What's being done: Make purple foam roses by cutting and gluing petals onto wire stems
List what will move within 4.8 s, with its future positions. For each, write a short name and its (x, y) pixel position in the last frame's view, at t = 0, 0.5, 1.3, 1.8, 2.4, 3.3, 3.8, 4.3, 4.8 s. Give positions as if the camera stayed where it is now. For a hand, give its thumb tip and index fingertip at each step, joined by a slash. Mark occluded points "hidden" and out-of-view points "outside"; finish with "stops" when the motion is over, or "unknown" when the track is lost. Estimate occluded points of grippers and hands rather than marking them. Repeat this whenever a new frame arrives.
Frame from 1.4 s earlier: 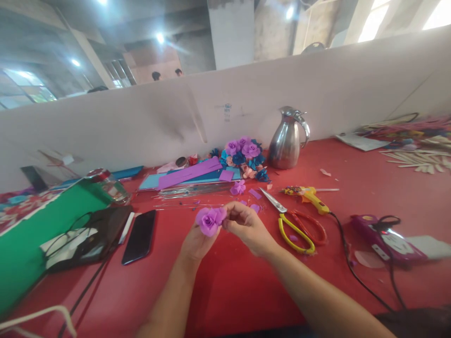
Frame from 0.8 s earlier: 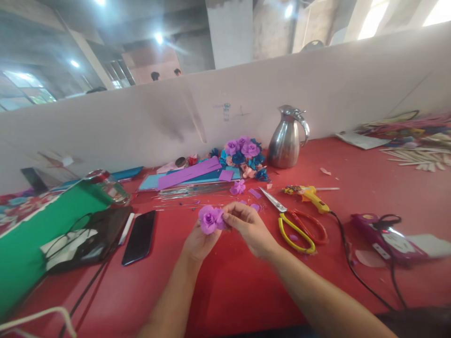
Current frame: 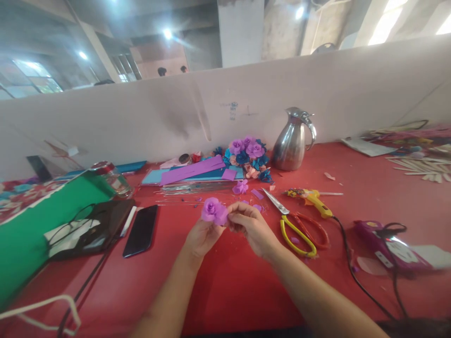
purple foam rose on wire stem: (214, 211) (219, 212) (225, 209) (224, 209) (225, 209) (225, 209) (225, 208) (218, 214) (220, 213)
left hand: (220, 214)/(216, 213) (224, 213)/(222, 210) (226, 214)/(225, 210) (213, 210)/(216, 216) (212, 210)/(215, 211) (216, 213)/(213, 204) (226, 219)/(228, 209) (219, 216)/(219, 208) (220, 217)/(221, 208)

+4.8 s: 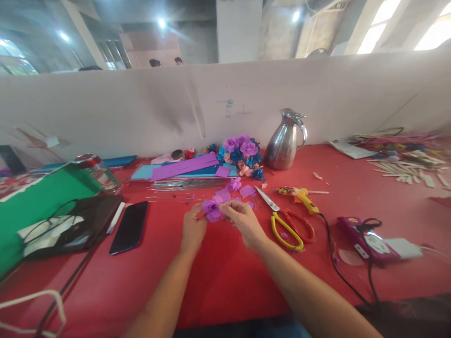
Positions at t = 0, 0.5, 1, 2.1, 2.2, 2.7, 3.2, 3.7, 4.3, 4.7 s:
right hand: (220, 206)/(220, 213) (221, 206)/(222, 210) (222, 206)/(221, 206) (218, 212)/(221, 221) (219, 213)/(221, 222) (225, 211)/(223, 219) (220, 213)/(223, 214) (220, 222)/(214, 220) (223, 211)/(224, 214) (224, 211)/(225, 214)

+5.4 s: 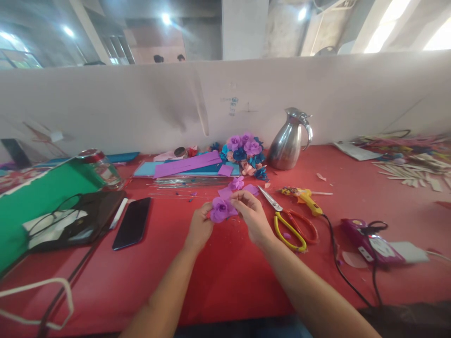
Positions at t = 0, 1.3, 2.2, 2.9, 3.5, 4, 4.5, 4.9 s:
purple foam rose on wire stem: (221, 209) (228, 216) (227, 214) (230, 219) (220, 209) (216, 208) (217, 206) (220, 205)
left hand: (223, 214)/(227, 207) (233, 222)/(235, 209) (232, 221)/(232, 208) (230, 223)/(235, 213) (224, 213)/(223, 204) (218, 210)/(219, 203) stops
right hand: (232, 201)/(233, 201) (232, 207)/(233, 211) (235, 207)/(231, 208) (230, 205)/(227, 206) (233, 200)/(233, 204) (226, 205)/(226, 211) (227, 209)/(225, 209) (230, 210)/(229, 211)

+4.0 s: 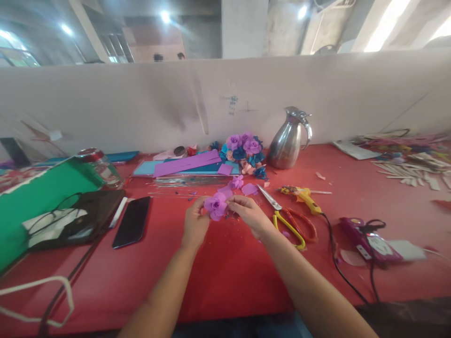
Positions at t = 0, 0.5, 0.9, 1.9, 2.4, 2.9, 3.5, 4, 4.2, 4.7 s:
purple foam rose on wire stem: (216, 207) (216, 205) (219, 204) (217, 205) (207, 200) (209, 201) (210, 202) (214, 204) (217, 205) (217, 206)
purple foam petal: (233, 208) (233, 208) (233, 208) (233, 208) (233, 208) (235, 207) (231, 212) (227, 199) stops
right hand: (225, 204)/(225, 210) (226, 208)/(225, 208) (229, 208)/(228, 210) (232, 204)/(233, 202) (250, 192)/(249, 192) (245, 206)/(245, 204) (242, 207)/(241, 207) (233, 203)/(237, 203) (231, 203)/(235, 203) (229, 203)/(235, 202)

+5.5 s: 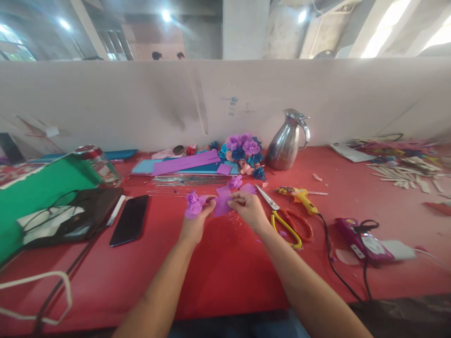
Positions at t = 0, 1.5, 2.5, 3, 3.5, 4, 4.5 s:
purple foam rose on wire stem: (195, 205) (189, 206) (201, 193) (173, 198) (198, 213) (213, 216) (214, 223)
purple foam petal: (223, 191) (223, 191) (232, 187) (203, 190) (216, 240) (216, 236) (219, 235)
yellow hot glue gun: (302, 196) (302, 196) (302, 196) (302, 196) (306, 187) (296, 200) (258, 231)
left hand: (214, 201)/(213, 199) (215, 203)/(210, 200) (213, 195)/(210, 193) (206, 199)/(199, 197) (216, 231)/(213, 228) (213, 226)/(212, 227) (213, 229)/(212, 228)
right hand: (228, 204)/(229, 203) (231, 199)/(229, 202) (237, 193)/(238, 197) (274, 200)/(267, 195) (296, 195)/(296, 195) (286, 202)/(289, 201) (254, 244)/(255, 245)

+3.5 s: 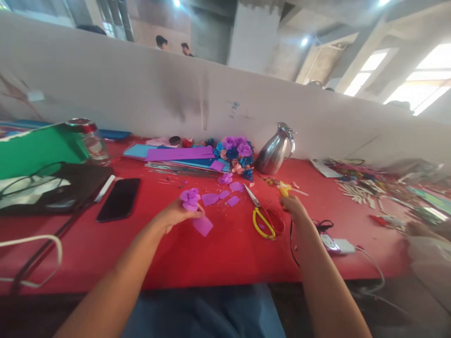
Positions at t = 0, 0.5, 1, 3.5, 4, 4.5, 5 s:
purple foam rose on wire stem: (190, 199) (202, 205) (201, 211) (176, 174) (194, 171) (206, 184) (196, 183)
purple foam petal: (203, 224) (202, 223) (204, 223) (199, 174) (223, 174) (238, 171) (237, 171)
yellow hot glue gun: (284, 190) (275, 197) (242, 219) (280, 193) stops
left hand: (205, 216)/(202, 214) (201, 214)/(200, 214) (200, 217)/(199, 216) (198, 180)/(190, 183) (199, 179)/(198, 182) (206, 187)/(205, 187) (204, 185)/(199, 187)
right hand: (275, 196)/(276, 195) (267, 198)/(269, 198) (237, 229)/(236, 231) (247, 185)/(248, 184) (221, 177)/(222, 177) (239, 172)/(240, 173) (238, 172)/(236, 172)

